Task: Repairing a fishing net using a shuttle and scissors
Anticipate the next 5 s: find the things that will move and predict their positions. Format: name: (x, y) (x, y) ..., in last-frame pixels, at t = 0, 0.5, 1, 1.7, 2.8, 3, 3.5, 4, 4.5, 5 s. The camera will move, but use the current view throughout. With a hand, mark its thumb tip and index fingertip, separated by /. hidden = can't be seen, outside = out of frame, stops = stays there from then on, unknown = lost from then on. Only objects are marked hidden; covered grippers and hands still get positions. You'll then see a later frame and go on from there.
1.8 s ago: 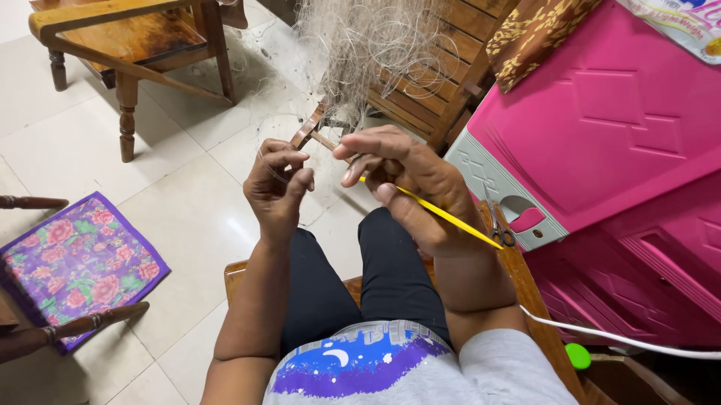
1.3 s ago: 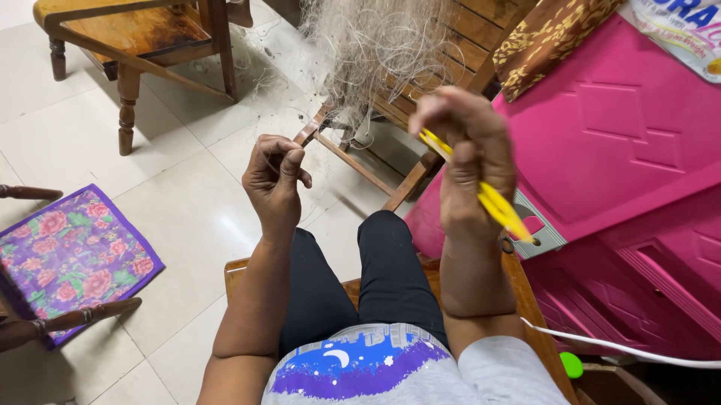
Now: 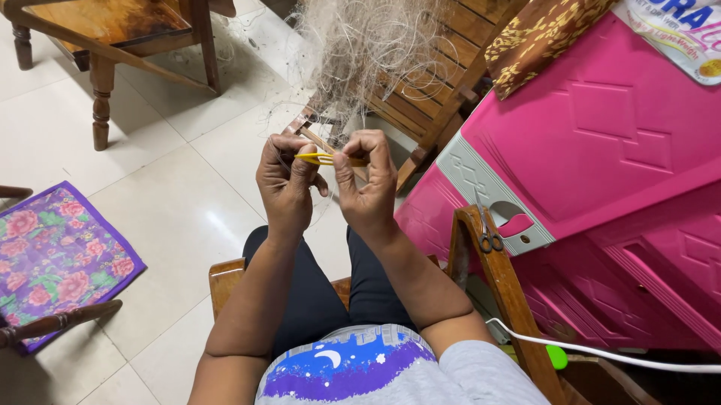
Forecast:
yellow netting shuttle: (333, 160) (324, 168) (356, 177) (328, 265) (385, 217) (403, 188) (362, 92) (324, 50) (305, 66) (285, 105)
translucent fishing net: (363, 54) (360, 58) (361, 64) (361, 62) (346, 19) (346, 15) (342, 14) (339, 3) (342, 14) (350, 26)
left hand: (307, 148)/(307, 147) (312, 146)/(310, 144) (306, 141)/(301, 140) (300, 147)/(302, 144) (246, 125)/(256, 122) (243, 124)/(256, 132) (220, 142)/(240, 126) (205, 152)/(248, 129) (210, 154)/(251, 134) (205, 161)/(255, 149)
right hand: (338, 151)/(346, 152) (324, 174)/(329, 169) (344, 187)/(343, 158) (304, 253)/(280, 238) (359, 212)/(333, 203) (379, 175)/(353, 164) (330, 99)/(316, 97) (300, 59)/(299, 86) (289, 80)/(282, 95) (271, 135)/(264, 142)

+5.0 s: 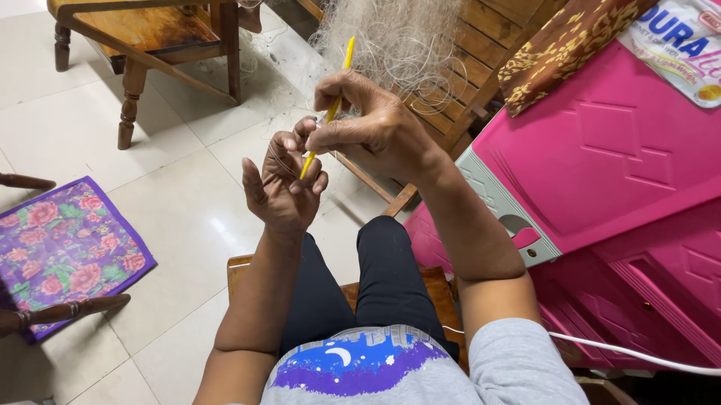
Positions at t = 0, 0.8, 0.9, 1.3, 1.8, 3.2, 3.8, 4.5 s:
yellow netting shuttle: (330, 110) (214, 311) (212, 328) (218, 329) (259, 316) (353, 161) (387, 198) (316, 234)
translucent fishing net: (389, 45) (396, 53) (396, 52) (392, 53) (398, 53) (392, 59) stops
left hand: (247, 159)/(292, 151) (298, 161)/(287, 147) (293, 160)/(288, 146) (309, 158)/(293, 147) (312, 161)/(305, 149) (331, 153)/(319, 151) (320, 146)/(304, 147) (328, 151)/(307, 149)
right hand: (314, 137)/(308, 143) (194, 342)/(203, 348) (191, 366)/(199, 370) (196, 366)/(200, 375) (229, 382)/(219, 384) (332, 162)/(329, 153) (365, 203)/(372, 172) (284, 231)/(284, 174)

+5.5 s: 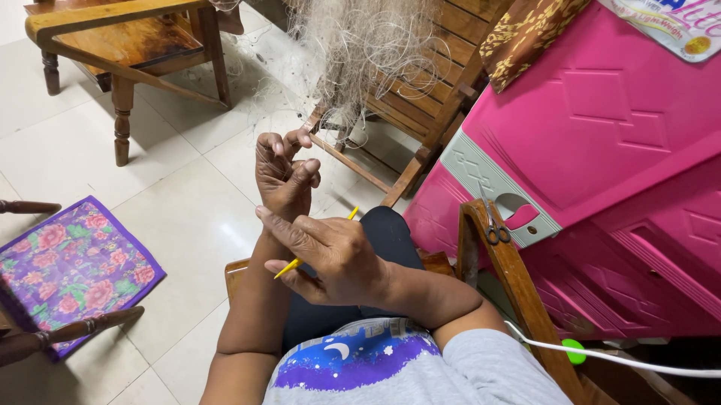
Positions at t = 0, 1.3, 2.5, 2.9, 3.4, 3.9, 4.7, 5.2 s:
yellow netting shuttle: (315, 244) (346, 135) (344, 255) (349, 250) (404, 120) (380, 119) (360, 127) (348, 136)
translucent fishing net: (360, 51) (367, 49) (377, 54) (371, 50) (377, 41) (386, 41) (379, 43) (377, 50)
left hand: (314, 158)/(279, 150) (318, 155)/(293, 156) (323, 155)/(299, 160) (318, 159)/(285, 152) (296, 150)/(297, 158) (292, 149)/(296, 159) (290, 145)/(296, 151) (297, 149)/(301, 154)
right hand: (269, 263)/(257, 210) (319, 130)/(321, 143) (312, 259)/(296, 250) (311, 274)/(303, 245) (350, 138)/(344, 124) (331, 129)/(336, 119) (331, 134)/(331, 133) (314, 147)/(306, 139)

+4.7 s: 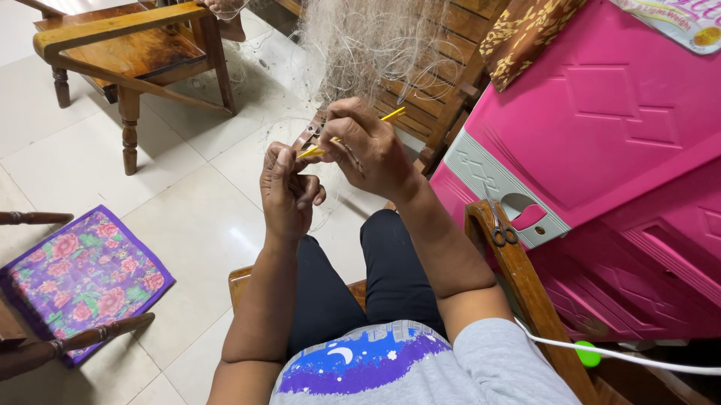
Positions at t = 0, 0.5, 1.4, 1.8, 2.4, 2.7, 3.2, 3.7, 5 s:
yellow netting shuttle: (351, 134) (338, 144) (251, 329) (334, 205) (322, 170) (328, 176) (336, 173) (439, 182) (372, 247)
left hand: (284, 154)/(290, 159) (292, 157)/(296, 161) (307, 177)/(293, 172) (284, 184)/(286, 172) (311, 195)/(299, 180) (259, 159)/(304, 179) (268, 165)/(319, 186) (299, 167)/(295, 168) (280, 158)/(263, 156)
right hand: (321, 142)/(322, 140) (304, 156)/(296, 149) (259, 340)/(242, 334) (329, 201)/(320, 192) (324, 174)/(326, 169) (330, 176)/(330, 170) (330, 165)/(329, 149) (467, 194)/(476, 178) (348, 241)/(337, 220)

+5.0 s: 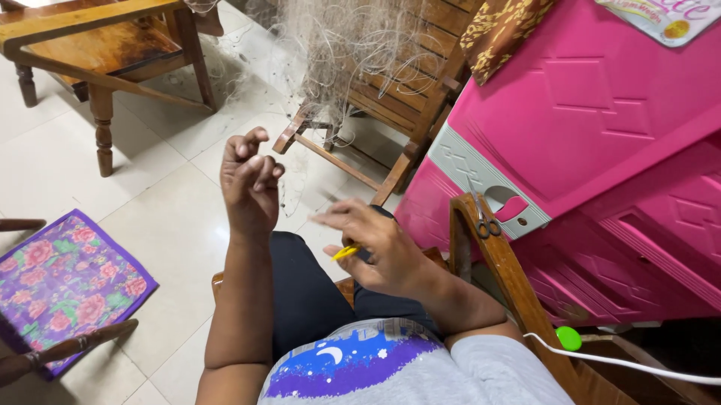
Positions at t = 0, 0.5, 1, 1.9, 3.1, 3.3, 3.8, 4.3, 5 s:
yellow netting shuttle: (354, 249) (402, 293) (399, 279) (407, 203) (383, 236) (361, 241) (362, 234) (353, 268) (245, 282)
translucent fishing net: (349, 47) (380, 3) outside (446, 24) (389, 6) stops
left hand: (259, 158)/(240, 156) (273, 182)/(251, 171) (267, 182)/(243, 171) (336, 168)/(316, 159) (349, 197)/(328, 159) (380, 285)/(348, 207) (345, 253)/(355, 234) (343, 256)/(357, 250) (264, 251)/(267, 236)
right hand: (329, 243)/(317, 222) (430, 339)/(450, 350) (432, 320)/(445, 328) (410, 174)/(399, 181) (370, 222)/(356, 227) (363, 217)/(347, 221) (361, 220)/(349, 223) (370, 268)/(349, 224) (471, 223)/(482, 225)

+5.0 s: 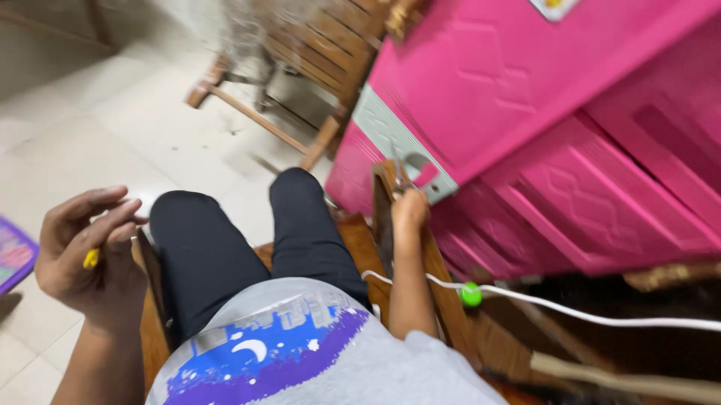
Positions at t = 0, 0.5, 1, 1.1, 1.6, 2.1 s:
yellow netting shuttle: (94, 258) outside outside outside outside outside
black-handled scissors: (401, 180) (397, 172) (326, 160) (294, 196) (170, 141) (147, 104)
left hand: (119, 222)/(128, 204) outside outside outside outside outside
right hand: (396, 193)/(406, 195) (397, 187)/(403, 186) (328, 184)/(322, 182) (300, 195)/(291, 197) (211, 182)/(203, 183) (193, 141)/(193, 143)

